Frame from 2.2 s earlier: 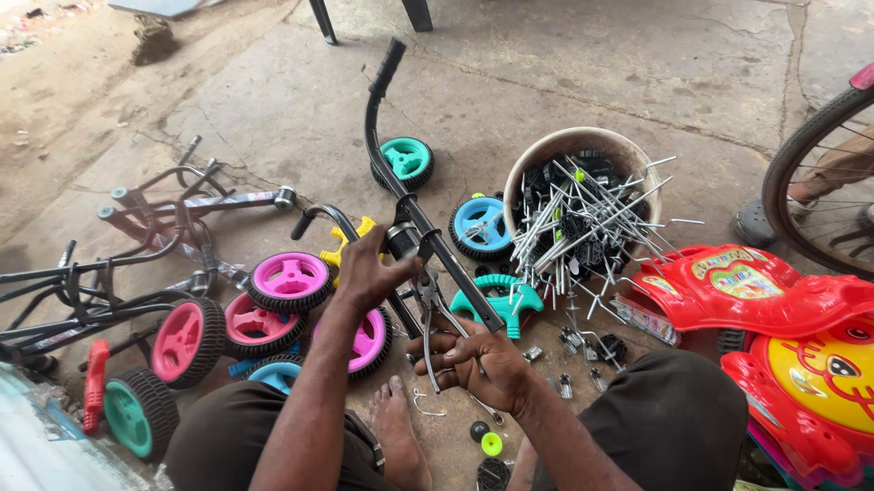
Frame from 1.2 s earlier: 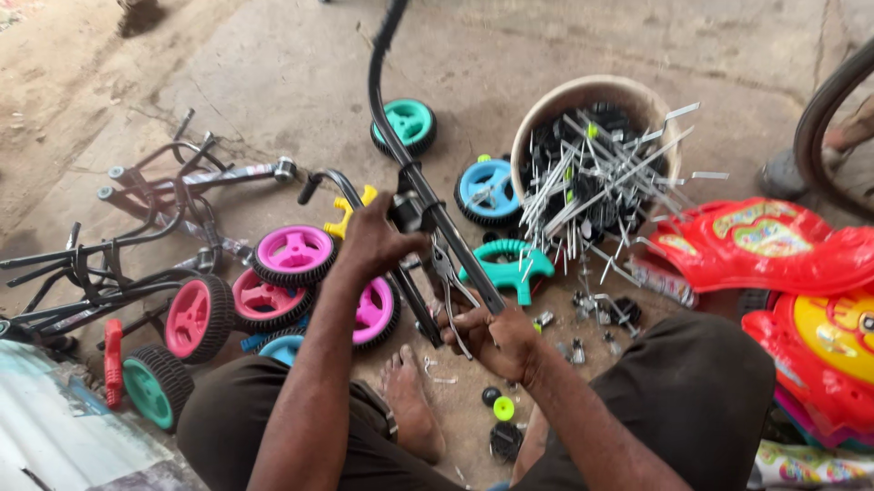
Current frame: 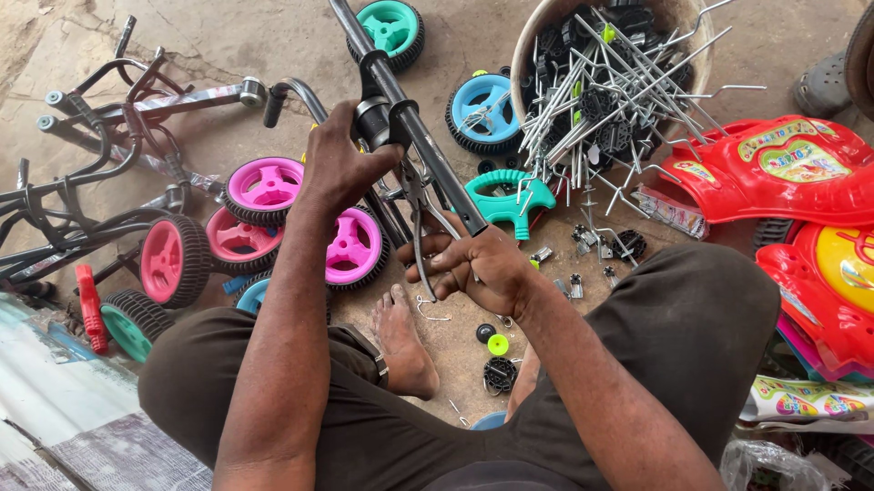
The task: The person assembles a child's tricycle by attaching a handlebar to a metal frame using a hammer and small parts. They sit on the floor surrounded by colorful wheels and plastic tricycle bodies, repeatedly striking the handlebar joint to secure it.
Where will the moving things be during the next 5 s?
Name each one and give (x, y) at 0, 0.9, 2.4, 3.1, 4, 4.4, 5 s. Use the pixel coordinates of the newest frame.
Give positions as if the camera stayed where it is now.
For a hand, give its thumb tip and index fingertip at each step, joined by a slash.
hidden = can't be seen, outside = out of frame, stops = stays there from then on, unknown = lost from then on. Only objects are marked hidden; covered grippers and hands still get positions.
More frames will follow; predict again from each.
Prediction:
black tricycle frame with handlebar: (380, 123) (383, 121) (309, 132) (314, 131) (451, 141) (477, 118) (477, 117)
metal pliers: (419, 215) (421, 212) (481, 289) stops
left hand: (394, 152)/(369, 115) (400, 156)/(372, 127) (272, 100)/(306, 109) (271, 79)/(305, 107) (483, 175)/(419, 90) (467, 161)/(461, 160) (488, 152)/(471, 122)
right hand: (438, 259)/(413, 217) (428, 243)/(413, 207) (573, 170)/(597, 136) (522, 206)/(526, 199) (512, 234)/(503, 178) (536, 204)/(525, 165) (492, 221)/(491, 199)

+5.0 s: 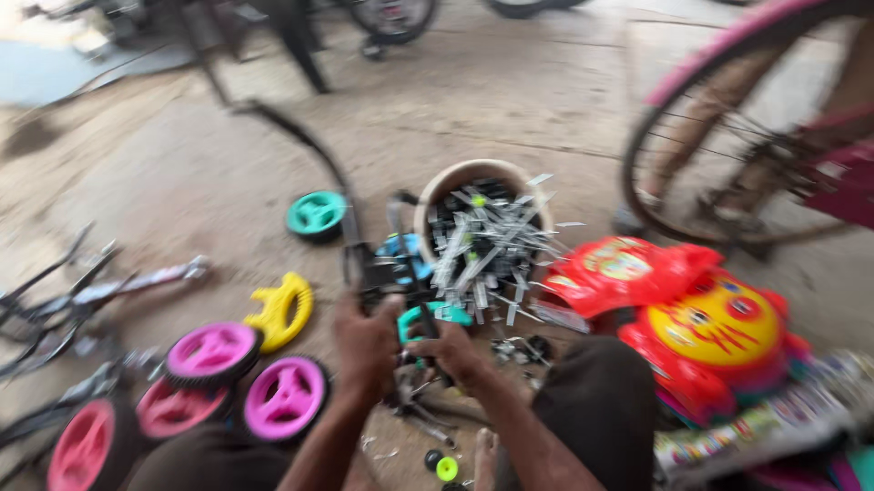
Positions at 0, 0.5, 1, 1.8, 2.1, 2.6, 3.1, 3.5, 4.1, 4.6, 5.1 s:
black tricycle frame with handlebar: (386, 273) (524, 155) outside outside outside outside outside stops
metal pliers: (417, 408) (417, 408) (417, 408) (417, 408) (417, 408) (417, 408) (417, 408) (411, 400) (409, 405) (513, 314) outside
hammer with wooden handle: (451, 411) (451, 411) (451, 411) (451, 411) (451, 411) (451, 411) (451, 411) (451, 411) (407, 417) (508, 329) outside
left hand: (395, 295)/(381, 277) (502, 243)/(451, 166) outside/(858, 323) (712, 486)/(711, 464) (695, 440)/(686, 420) (486, 240)/(485, 236) (390, 360)/(388, 361) (390, 388)/(385, 398) (360, 382)/(359, 387) (474, 278)/(478, 275) (716, 267)/(718, 269)
right hand: (412, 348)/(410, 332) (548, 276)/(561, 246) outside outside outside outside (433, 377)/(437, 365) (429, 405)/(425, 391) (419, 431)/(421, 421) (489, 334)/(488, 334) (859, 297)/(853, 307)

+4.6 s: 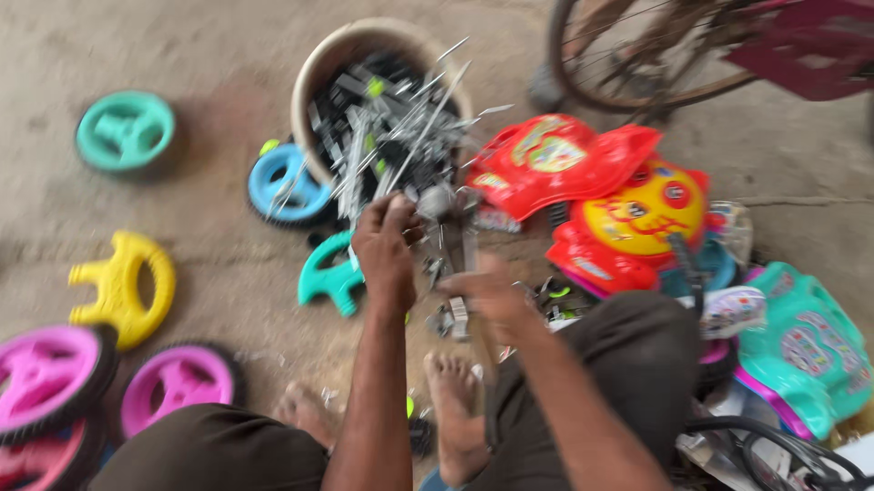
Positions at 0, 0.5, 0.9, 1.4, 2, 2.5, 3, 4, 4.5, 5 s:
metal pliers: (462, 245) (811, 171) (734, 203) (732, 162) (732, 162) (732, 162) hidden hidden hidden hidden
hammer with wooden handle: (457, 266) (790, 201) (735, 206) (704, 156) (704, 156) (704, 156) hidden hidden hidden hidden
pliers with reddish handles: hidden hidden hidden hidden hidden hidden (554, 314) (328, 177) hidden hidden
left hand: (400, 204)/(403, 198) (726, 168)/(718, 167) (620, 199)/(615, 201) (602, 151)/(601, 154) (506, 120)/(505, 121) (402, 139)/(401, 141) (443, 139)/(439, 141) (350, 223)/(329, 205) (301, 332)/(300, 333) (282, 417)/(290, 419)
right hand: (436, 277)/(433, 274) (789, 162)/(780, 172) (731, 172)/(724, 182) (828, 106)/(820, 106) (493, 295)/(497, 288) (521, 303)/(545, 286) (530, 300)/(546, 296) (351, 212)/(336, 210) unknown

